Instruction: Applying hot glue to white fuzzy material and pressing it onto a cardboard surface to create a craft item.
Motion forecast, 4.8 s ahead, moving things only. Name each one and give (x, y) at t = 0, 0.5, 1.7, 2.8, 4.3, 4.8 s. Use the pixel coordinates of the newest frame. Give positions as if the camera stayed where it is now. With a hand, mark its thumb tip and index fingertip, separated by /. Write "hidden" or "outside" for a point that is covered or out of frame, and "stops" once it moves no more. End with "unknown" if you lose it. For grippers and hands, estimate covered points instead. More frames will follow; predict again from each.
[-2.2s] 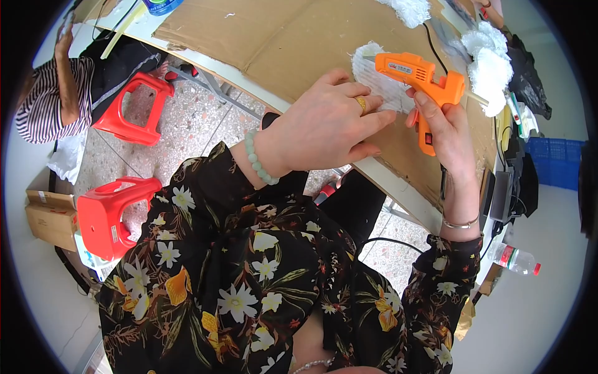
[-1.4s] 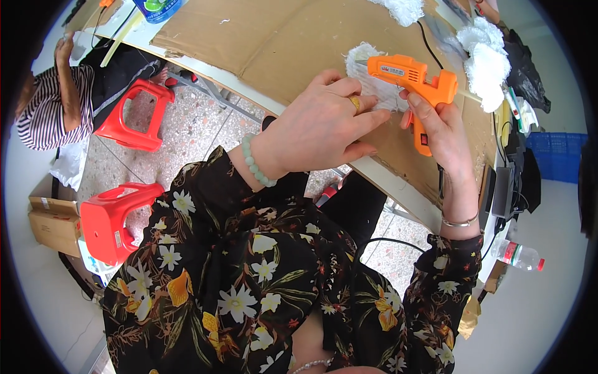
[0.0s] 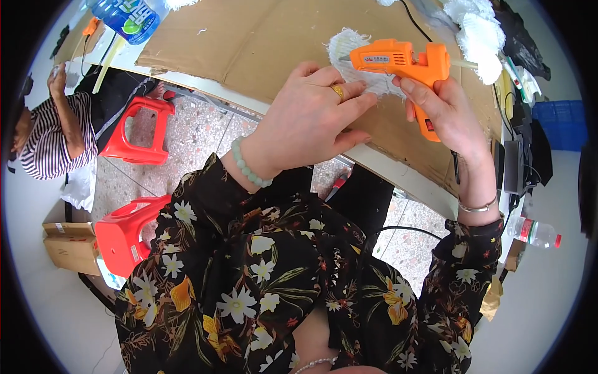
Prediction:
orange hot glue gun: (407, 64) (404, 62) (407, 70) (410, 63) (421, 56) (420, 56)
left hand: (358, 135)/(372, 100) (355, 133)/(371, 99) (358, 131)/(367, 99) (360, 133)/(367, 100) (337, 27)/(348, 4) (343, 28)/(359, 8)
right hand: (402, 81)/(394, 85) (400, 80)/(401, 100) (405, 90)/(395, 89) (402, 82)/(409, 100) (422, 50)/(393, 48) (422, 51)/(395, 47)

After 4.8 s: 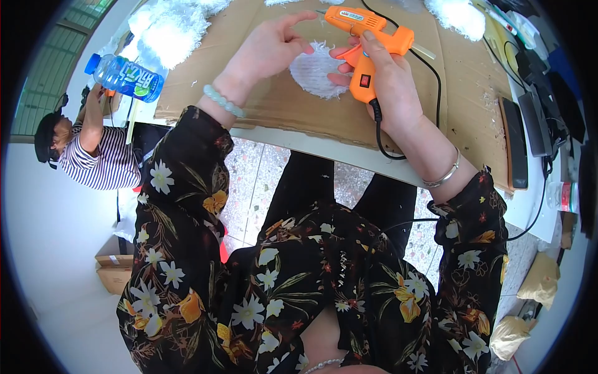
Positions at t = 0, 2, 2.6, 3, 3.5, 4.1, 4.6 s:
orange hot glue gun: (373, 38) (369, 36) (366, 36) (366, 43) (367, 47) (365, 52) (369, 52)
left hand: (304, 42)/(313, 18) (283, 92)/(290, 44) (281, 85)/(305, 45) (273, 90)/(276, 46) (285, 92)/(285, 43) (290, 102)/(282, 53) (281, 91)/(255, 44)
right hand: (369, 33)/(348, 41) (363, 35)/(343, 44) (359, 37)/(341, 45) (356, 32)/(340, 40) (357, 32)/(339, 39) (356, 33)/(339, 37) (363, 25)/(345, 31)

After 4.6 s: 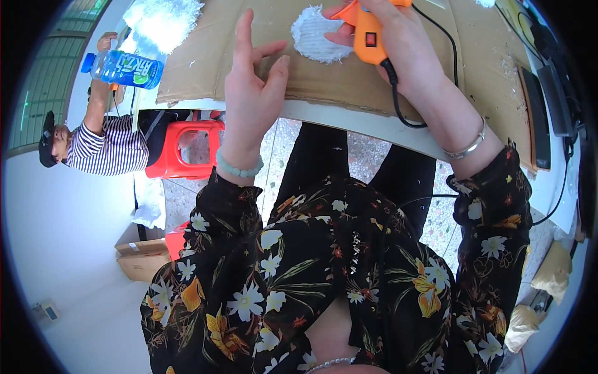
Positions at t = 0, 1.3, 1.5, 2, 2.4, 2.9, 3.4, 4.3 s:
orange hot glue gun: (371, 13) (371, 30) (372, 31) (382, 34) (386, 34) (399, 38) (387, 30) outside
left hand: (280, 62)/(245, 16) (309, 10)/outside (305, 9)/outside (302, 12)/outside (302, 11)/outside (301, 11)/outside (302, 10)/outside (290, 60)/(298, 50)
right hand: outside (364, 47)/(362, 52) (367, 48)/(364, 54) (379, 55)/(377, 60) (385, 57)/(381, 61) (400, 62)/(394, 57) (389, 54)/(385, 49) outside

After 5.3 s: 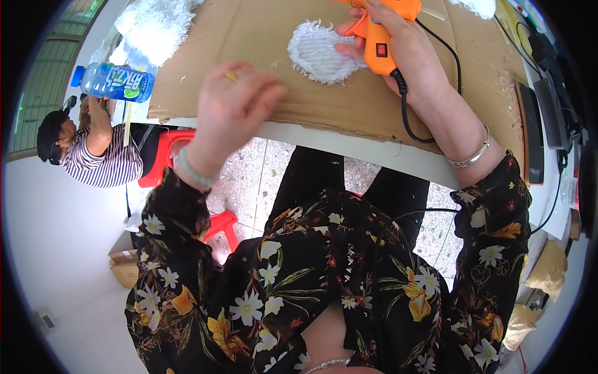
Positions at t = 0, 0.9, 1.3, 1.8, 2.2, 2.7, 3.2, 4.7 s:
orange hot glue gun: (383, 14) (382, 16) (381, 20) (399, 16) (430, 42) (411, 59) (413, 58) (420, 52)
white fuzzy fabric piece: (327, 53) (327, 53) (327, 53) (327, 53) (335, 51) (333, 53) (336, 54) (346, 53)
left hand: (277, 89)/(273, 71) (295, 103)/(285, 75) (323, 136)/(312, 95) (325, 109)/(318, 72) (299, 64)/(299, 39) (310, 73)/(314, 47) (317, 78)/(317, 57) (326, 86)/(317, 57)
right hand: outside/(356, 4) outside/(356, 2) outside/(355, 3) outside (439, 52)/(416, 55) (413, 71)/(400, 75) (413, 77)/(403, 70) (420, 73)/(410, 69)

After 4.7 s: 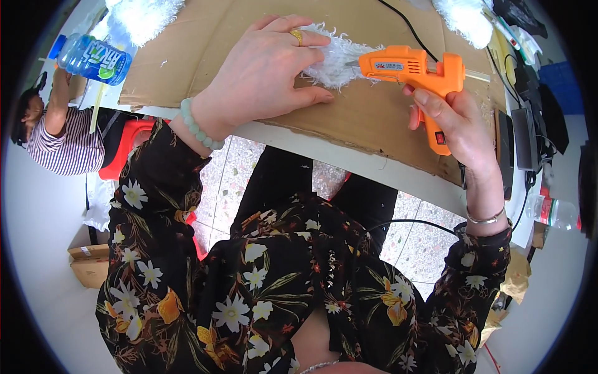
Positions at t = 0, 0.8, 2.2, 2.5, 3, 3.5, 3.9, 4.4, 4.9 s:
orange hot glue gun: (420, 73) (411, 80) (410, 38) (409, 37) (411, 33) stops
white fuzzy fabric piece: (340, 60) (339, 56) (352, 58) (351, 58) (350, 54) (340, 54) (337, 52) (347, 50) (336, 49)
left hand: (318, 90)/(315, 60) (320, 87)/(317, 54) (325, 57)/(319, 54) (316, 35)/(313, 30) (332, 119)/(342, 84) (220, 47)/(224, 32) (315, 129)/(323, 87) (323, 109)/(334, 60) (298, 102)/(302, 62)
right hand: (418, 94)/(405, 86) (404, 104)/(398, 94) (405, 17)/(387, 18) (401, 18)/(382, 15) (404, 20)/(386, 22) (404, 22)/(387, 24) (405, 21)/(389, 21) (405, 21)/(389, 25) (405, 27)/(387, 29)

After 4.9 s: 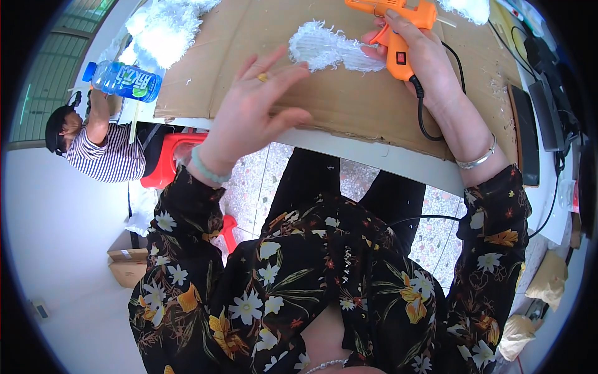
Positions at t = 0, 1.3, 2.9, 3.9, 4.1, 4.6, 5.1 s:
orange hot glue gun: (402, 21) (398, 20) (426, 63) (435, 69) (435, 70) (437, 71) (427, 63)
white fuzzy fabric piece: (335, 50) (337, 47) (350, 65) stops
left hand: (305, 104)/(303, 67) (303, 41)/(305, 17) (352, 42)/(358, 29) stops
right hand: (393, 17)/(380, 23) (390, 16)/(375, 23) (423, 82)/(413, 81) (434, 90)/(424, 81) (436, 94)/(426, 83) (438, 95)/(429, 85) (428, 87)/(420, 78)

